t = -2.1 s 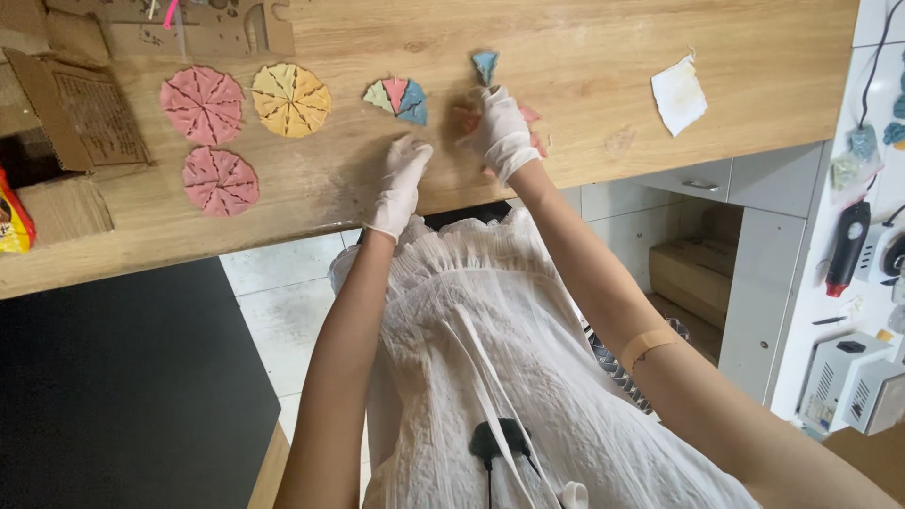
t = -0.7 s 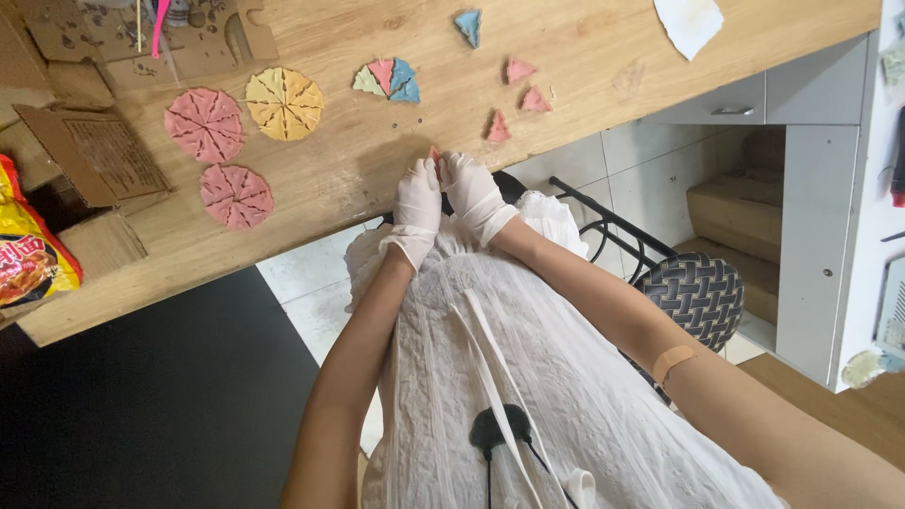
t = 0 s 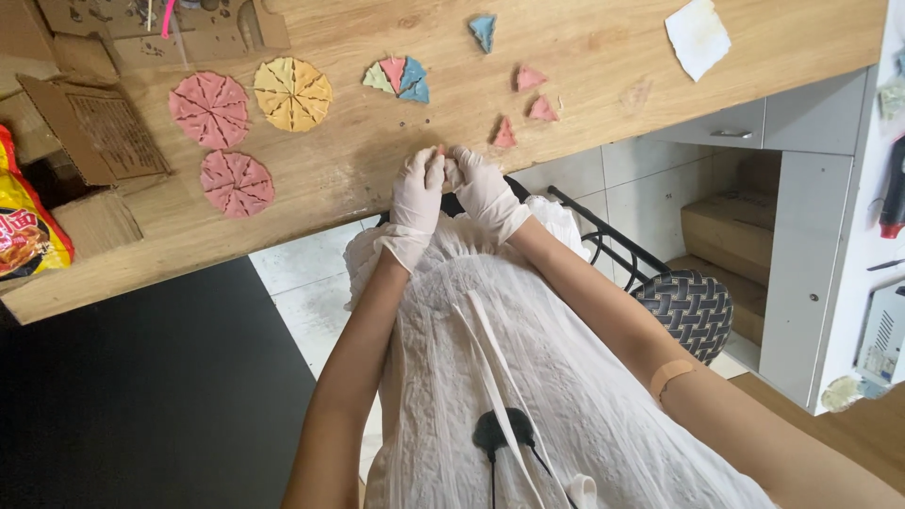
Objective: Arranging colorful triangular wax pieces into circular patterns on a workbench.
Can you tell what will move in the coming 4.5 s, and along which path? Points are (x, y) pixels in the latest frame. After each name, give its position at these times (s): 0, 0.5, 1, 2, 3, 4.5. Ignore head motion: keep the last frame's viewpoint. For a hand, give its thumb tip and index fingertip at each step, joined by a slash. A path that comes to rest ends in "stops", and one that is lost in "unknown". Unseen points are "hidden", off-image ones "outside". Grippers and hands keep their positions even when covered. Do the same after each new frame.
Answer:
pink triangular wax piece: (440, 153) (439, 153) (415, 150) (395, 156) (398, 174) (385, 164)
left hand: (438, 158)/(433, 153) (436, 157)/(435, 161) (409, 149)/(404, 140) (384, 152)/(394, 150) (409, 180)/(398, 164) (385, 161)/(396, 146)
right hand: (445, 162)/(443, 158) (447, 155)/(444, 153) (432, 144)/(428, 138) (417, 163)/(414, 141) (418, 180)/(415, 169) (400, 175)/(403, 169)

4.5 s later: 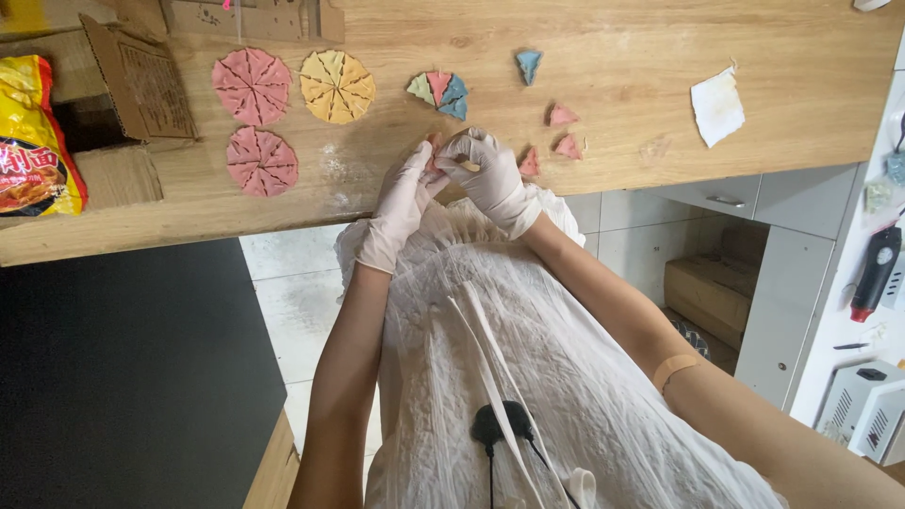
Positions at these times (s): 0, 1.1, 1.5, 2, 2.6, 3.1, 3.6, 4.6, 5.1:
pink triangular wax piece: (436, 146) (429, 137) (413, 119) stops
pink triangular wax piece: (529, 163) (529, 163) (529, 163) (529, 163) (514, 141) (487, 138) (461, 158) (556, 157) (544, 144)
clear plastic triangular mold: (431, 154) (390, 164) (418, 171) (574, 67) (553, 49) stops
left hand: (423, 150)/(434, 139) (378, 164)/(398, 167) (395, 165)/(418, 166) (431, 176)/(441, 176) (429, 169)/(437, 168) (459, 163)/(455, 152) (455, 157)/(457, 152) (537, 152)/(532, 160) (532, 144)/(527, 141)
right hand: (441, 163)/(446, 157) (437, 144)/(441, 130) (418, 200)/(410, 136) (574, 77)/(594, 38) (511, 160)/(495, 134) (481, 166)/(479, 127) (470, 149)/(468, 147) (556, 154)/(554, 160) (548, 146)/(547, 138)

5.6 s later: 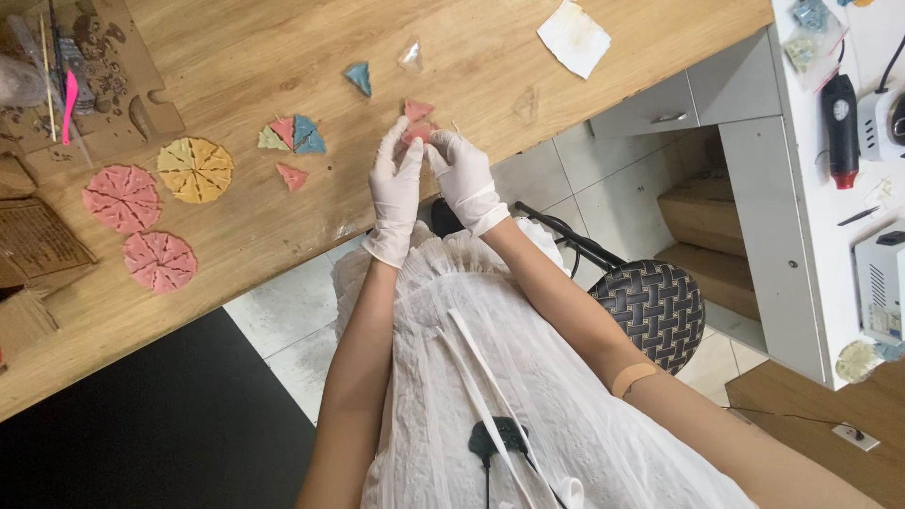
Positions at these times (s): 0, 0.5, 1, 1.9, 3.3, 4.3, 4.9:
pink triangular wax piece: (416, 134) (430, 135) (435, 134) (450, 108) (345, 158) stops
clear plastic triangular mold: hidden hidden (426, 138) (418, 156) (295, 228) (467, 25) (414, 42)
left hand: (413, 141)/(406, 122) (416, 133)/(421, 117) (421, 137)/(418, 121) (405, 143)/(412, 130) (314, 225)/(311, 211) (387, 211)/(386, 205) (397, 178)/(391, 167)
right hand: (426, 148)/(432, 138) (439, 134)/(438, 133) (431, 146)/(436, 125) (461, 113)/(463, 109) (335, 243)/(307, 195) (460, 37)/(476, 8) (422, 108)/(421, 86)

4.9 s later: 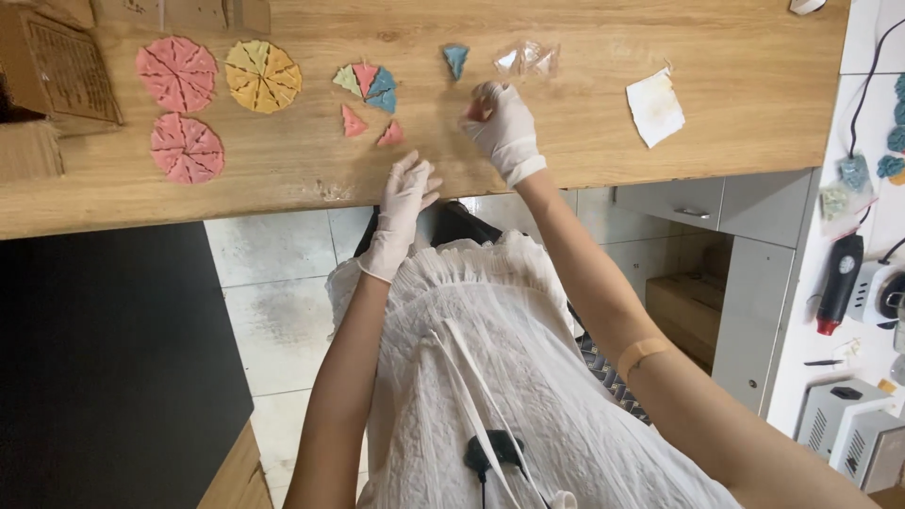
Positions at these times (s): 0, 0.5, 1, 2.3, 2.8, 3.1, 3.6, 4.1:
pink triangular wax piece: (479, 109) (419, 138) (417, 144) (419, 167) (473, 119) (515, 79) stops
pink triangular wax piece: (480, 138) (480, 138) (480, 138) (480, 138) (480, 138) (480, 138) (485, 140) (429, 169)
clear plastic triangular mold: hidden hidden hidden (413, 152) (374, 160) (332, 161) (312, 162) (309, 163)
left hand: (424, 167)/(421, 154) (412, 145)/(408, 122) (405, 145)/(399, 120) (418, 152)/(420, 136) (369, 147)/(373, 132) (353, 164)/(351, 151) (333, 164)/(305, 154) (402, 170)/(404, 158)
right hand: (471, 111)/(478, 91) (421, 153)/(422, 140) (416, 152)/(415, 146) (426, 153)/(429, 151) (485, 112)/(489, 119) (530, 76)/(532, 81) (468, 151)/(477, 123) (401, 180)/(422, 157)

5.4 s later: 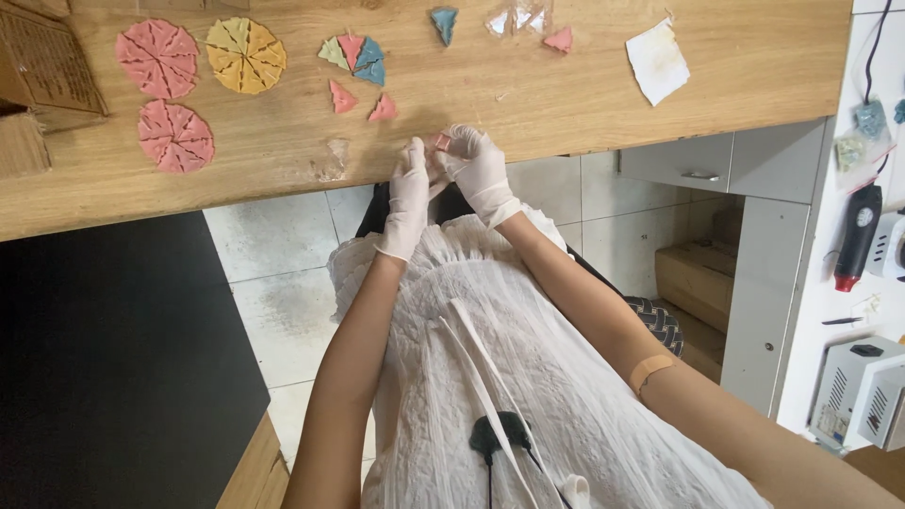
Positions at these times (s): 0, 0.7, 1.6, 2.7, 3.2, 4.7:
pink triangular wax piece: (441, 143) (440, 148) (466, 151) (552, 50) stops
clear plastic triangular mold: (434, 148) (436, 139) (442, 155) (392, 158) (511, 55) (528, 19)
left hand: (420, 144)/(421, 135) (422, 142)/(440, 130) (433, 141)/(439, 145) (375, 157)/(384, 156) (379, 170)/(381, 166) (345, 97)/(347, 78)
right hand: (438, 154)/(442, 134) (452, 161)/(449, 147) (481, 153)/(478, 147) (386, 182)/(374, 144) (500, 66)/(518, 38) (389, 115)/(370, 83)

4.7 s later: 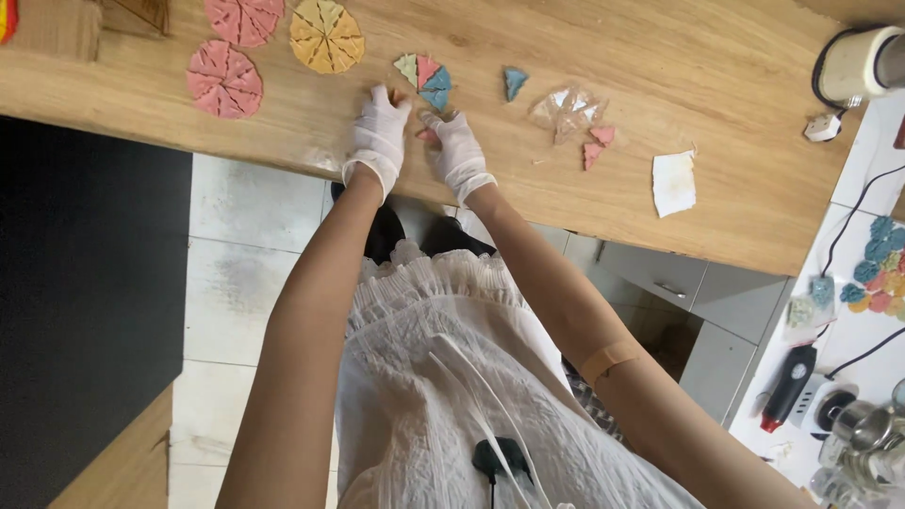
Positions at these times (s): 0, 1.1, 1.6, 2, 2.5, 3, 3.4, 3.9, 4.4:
pink triangular wax piece: (394, 98) (313, 109) (312, 114) (332, 112) (333, 119) (338, 120) (348, 118) (333, 123) (333, 123)
pink triangular wax piece: (427, 136) (323, 115) (344, 123) stops
pink triangular wax piece: (604, 134) (604, 134) (604, 134) (604, 134) (604, 134) (604, 134) (604, 134) (604, 134) (635, 111)
pink triangular wax piece: (591, 154) (591, 154) (591, 154) (625, 126) (499, 140) (370, 126) (376, 125) (364, 129) (364, 129)
left hand: (396, 116)/(404, 100) (302, 124)/(316, 76) (308, 128)/(321, 96) (329, 135)/(346, 74) (347, 161)/(309, 109) (359, 147)/(318, 96) (354, 144)/(333, 96) (351, 156)/(318, 98) (341, 165)/(295, 113)
right hand: (431, 148)/(424, 113) (330, 111)/(357, 123) (373, 117)/(382, 113) (611, 128)/(636, 121) (493, 143)/(497, 138) (379, 115)/(397, 113) (378, 111)/(388, 110) (565, 105)/(578, 85) (614, 114)/(627, 105)

